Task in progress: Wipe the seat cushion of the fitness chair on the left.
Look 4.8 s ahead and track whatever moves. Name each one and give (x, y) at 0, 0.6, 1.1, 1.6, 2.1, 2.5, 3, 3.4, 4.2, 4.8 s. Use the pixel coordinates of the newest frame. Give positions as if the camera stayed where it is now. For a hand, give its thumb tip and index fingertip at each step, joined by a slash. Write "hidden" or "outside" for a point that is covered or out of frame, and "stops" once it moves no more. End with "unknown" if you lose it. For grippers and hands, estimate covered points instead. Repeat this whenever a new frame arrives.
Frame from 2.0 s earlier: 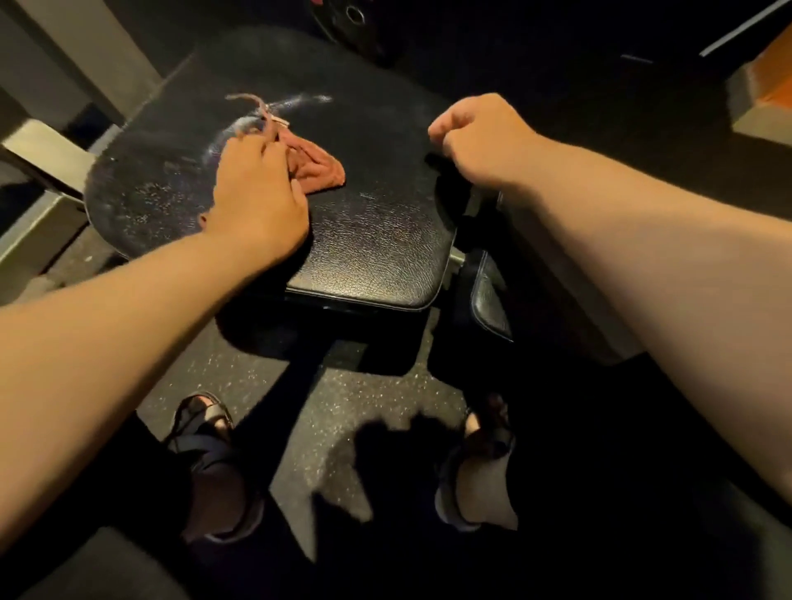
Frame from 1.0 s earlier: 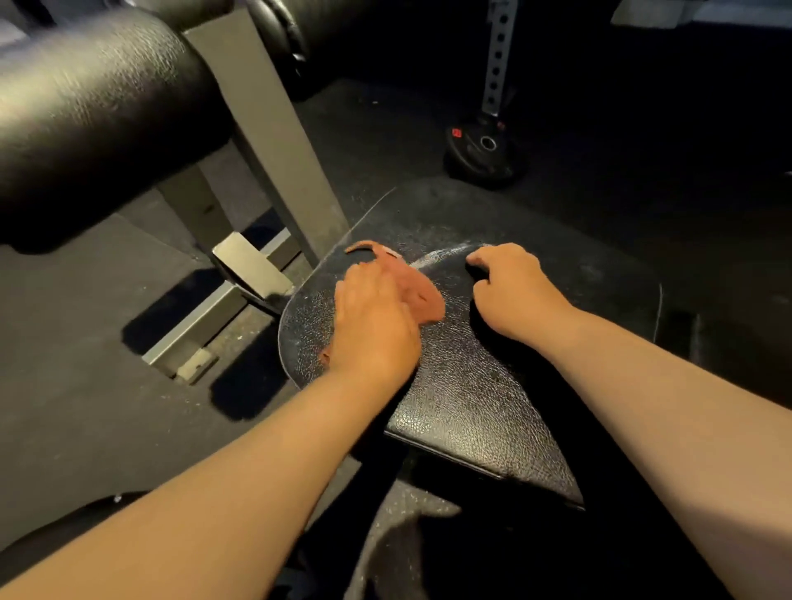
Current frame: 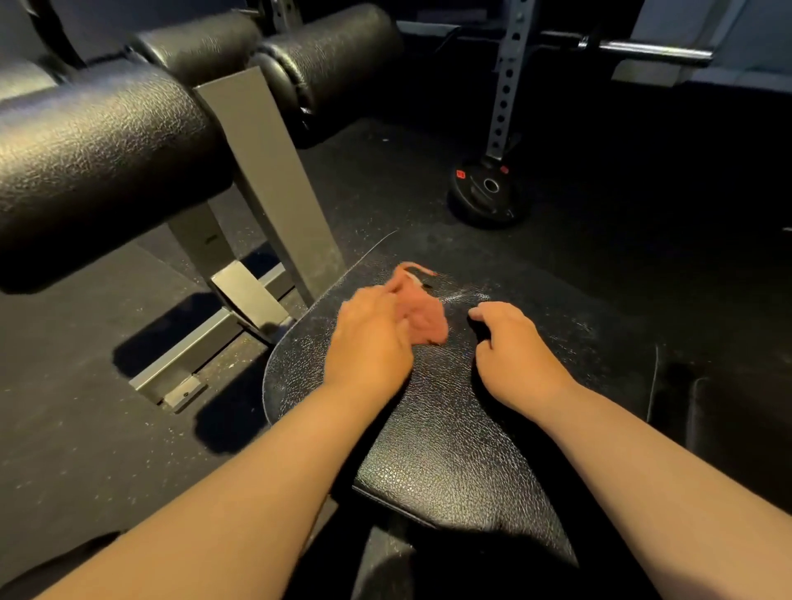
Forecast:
small orange-pink cleaning cloth: (415, 312) (454, 325) (448, 317) (463, 309) (442, 320) (440, 316) (409, 292) (413, 294) (420, 291) (504, 324)
left hand: (398, 322)/(399, 304) (458, 354)/(448, 324) (469, 352)/(481, 315) (477, 343)/(486, 311) (434, 325)/(433, 284) (435, 337)/(435, 306) (414, 317)/(401, 280) (415, 310)/(397, 261) (415, 296)/(415, 276) (505, 336)/(515, 299)
right hand: (489, 342)/(469, 311) (480, 340)/(461, 331) (490, 343)/(466, 336) (491, 336)/(466, 330) (494, 338)/(479, 301) (500, 338)/(483, 303) (508, 339)/(497, 303) (518, 336)/(505, 302) (523, 347)/(508, 332) (521, 335)/(516, 342)

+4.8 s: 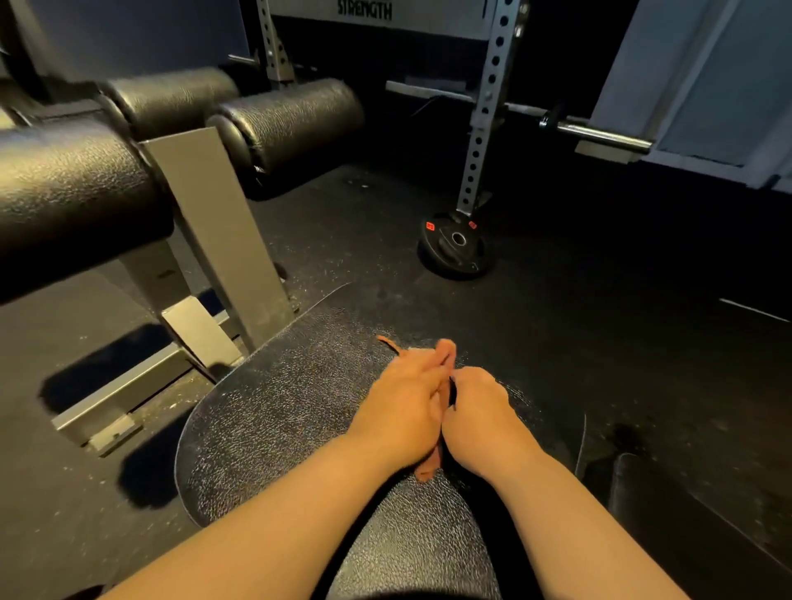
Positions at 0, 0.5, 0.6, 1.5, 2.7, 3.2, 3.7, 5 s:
small orange-pink cleaning cloth: (441, 386) (431, 379) (390, 355) (428, 379) (388, 366) (419, 346) (422, 345) (432, 384)
left hand: (440, 399)/(453, 362) (416, 378)/(433, 358) (379, 353)/(381, 331) (423, 384)/(422, 342) (364, 410)/(371, 361) (342, 408)/(348, 363) (334, 425)/(346, 374) (309, 457)/(327, 405)
right hand: (452, 401)/(446, 409) (455, 409)/(443, 388) (459, 421)/(458, 377) (480, 458)/(495, 397) (386, 395)/(381, 373) (429, 370)/(410, 347) (425, 371)/(409, 352) (445, 407)/(422, 383)

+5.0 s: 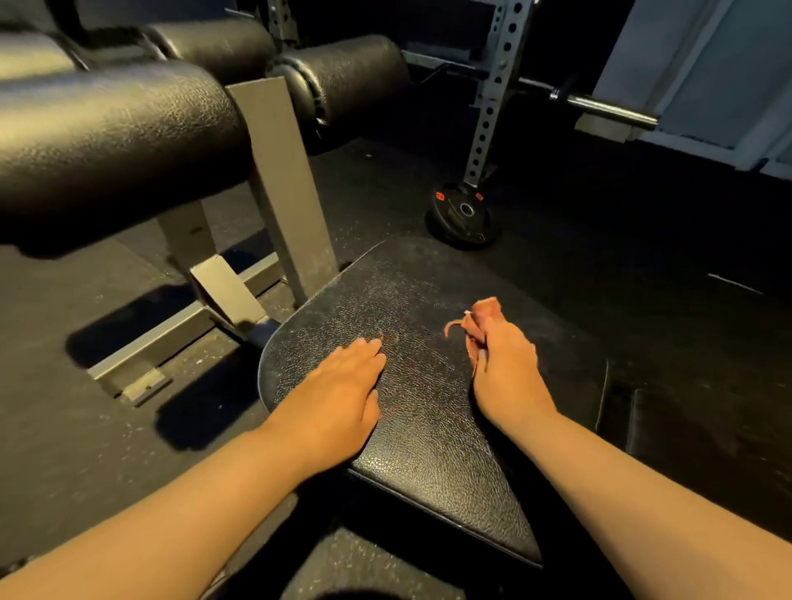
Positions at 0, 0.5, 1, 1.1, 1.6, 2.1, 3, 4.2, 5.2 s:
small orange-pink cleaning cloth: (480, 324) (392, 329) (310, 356) (328, 357) (352, 325) (259, 339) (306, 394) (375, 314) (351, 255)
left hand: (378, 383)/(388, 341) (337, 393)/(348, 348) (292, 383)/(306, 364) (290, 384)/(301, 360) (267, 387)/(280, 380) (242, 369)/(255, 364) (279, 383)/(299, 365) (360, 346)/(384, 295) (381, 292)/(361, 253)
right hand: (492, 344)/(472, 323) (399, 355)/(382, 340) (328, 383)/(311, 348) (350, 363)/(326, 351) (373, 342)/(347, 333) (280, 370)/(243, 349) (331, 401)/(302, 395) (430, 368)/(420, 326) (455, 344)/(455, 303)

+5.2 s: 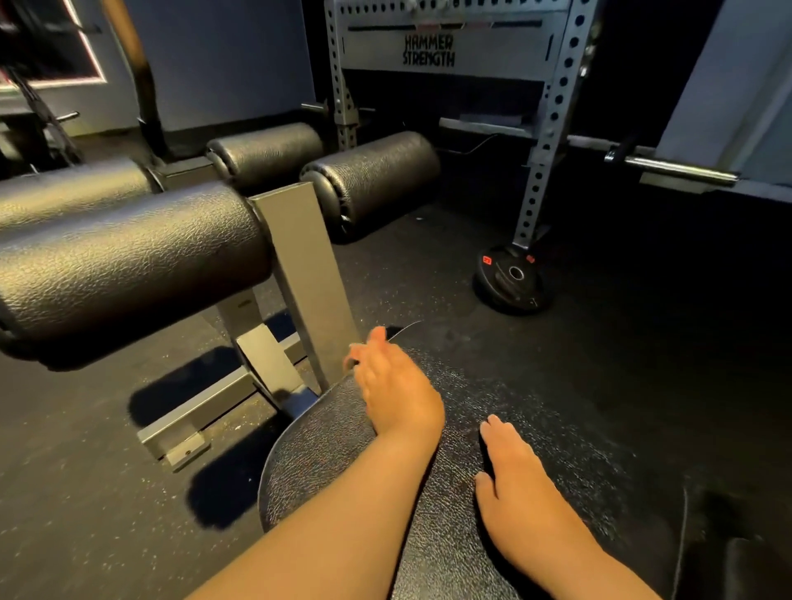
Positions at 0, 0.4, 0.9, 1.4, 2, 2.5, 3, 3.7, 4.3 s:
small orange-pink cleaning cloth: (374, 344) (432, 330) (529, 362) (537, 382) (467, 424) (461, 421) (499, 438) (425, 468) (586, 439)
left hand: (404, 385)/(385, 341) (452, 373)/(447, 327) (515, 385)/(539, 371) (524, 395)/(561, 371) (434, 407)/(459, 400) (480, 506)/(504, 468) (395, 459)/(420, 453) (382, 494)/(409, 457) (431, 484)/(449, 443)
right hand: (481, 459)/(485, 405) (496, 451)/(505, 397) (498, 448)/(518, 396) (510, 445)/(538, 401) (523, 461)/(539, 415) (485, 439)/(481, 413) (510, 430)/(520, 414) (412, 508)/(424, 440) (576, 454)/(593, 445)

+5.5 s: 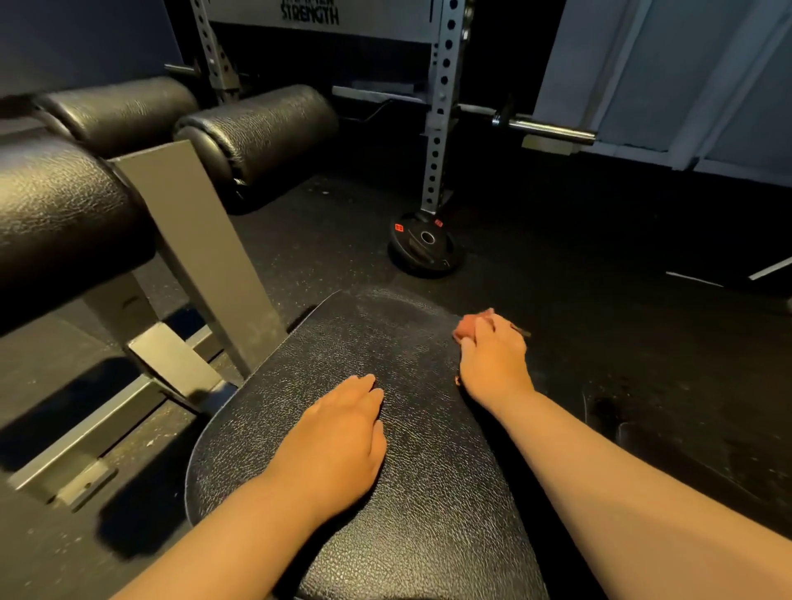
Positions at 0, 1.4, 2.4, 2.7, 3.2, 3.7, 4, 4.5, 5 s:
small orange-pink cleaning cloth: (469, 330) (401, 350) (426, 307) (362, 307) (376, 286) (325, 318) (359, 325) (239, 415) (242, 496)
left hand: (383, 411)/(385, 371) (353, 402)/(353, 367) (342, 381)/(338, 340) (338, 381)/(334, 339) (329, 379)/(324, 336) (310, 389)/(316, 354) (282, 405)/(293, 379) (202, 468)/(224, 448) (186, 490)/(208, 487)
right hand: (471, 338)/(468, 334) (401, 364)/(400, 345) (429, 317)/(416, 311) (369, 318)/(354, 308) (380, 291)/(366, 295) (330, 334)/(318, 317) (356, 335)/(358, 311) (248, 448)/(233, 405) (265, 526)/(240, 474)

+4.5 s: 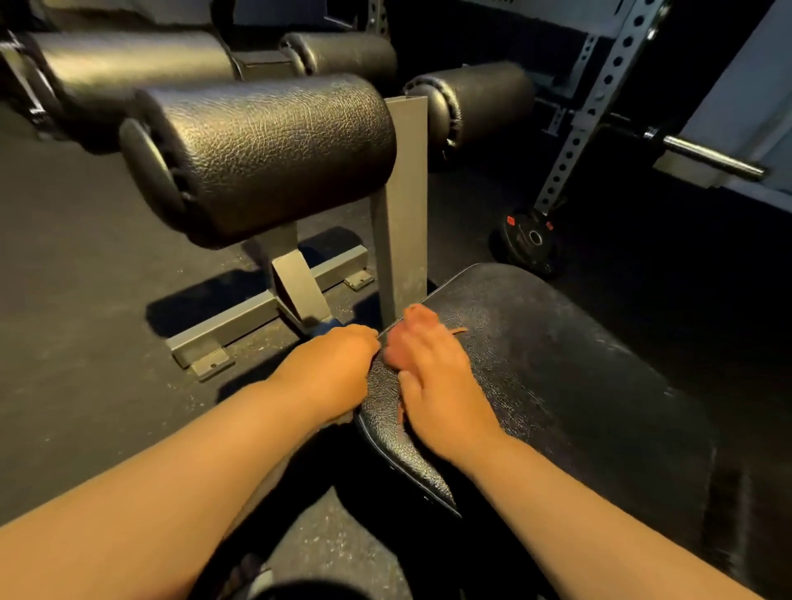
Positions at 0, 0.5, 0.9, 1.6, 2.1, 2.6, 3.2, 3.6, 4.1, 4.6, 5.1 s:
small orange-pink cleaning cloth: (403, 343) (405, 406) (452, 449) (588, 467) (588, 482) (599, 434) (679, 471) (691, 417) (656, 354) (603, 311) (593, 304)
left hand: (364, 375)/(379, 366) (362, 386)/(376, 390) (405, 443)/(415, 440) (520, 482)/(508, 455) (622, 539)/(551, 441) (597, 480)/(616, 440) (658, 512)/(690, 492) (673, 453)/(700, 442) (635, 360)/(656, 362) (589, 322)/(612, 324) (584, 316)/(606, 320)
right hand: (408, 371)/(397, 333) (420, 435)/(404, 389) (456, 485)/(452, 424) (595, 506)/(586, 438) (626, 500)/(614, 447) (648, 494)/(640, 443) (690, 456)/(690, 430) (700, 429)/(698, 418) (686, 417)/(683, 393) (669, 411)/(678, 378) (660, 408)/(666, 380)

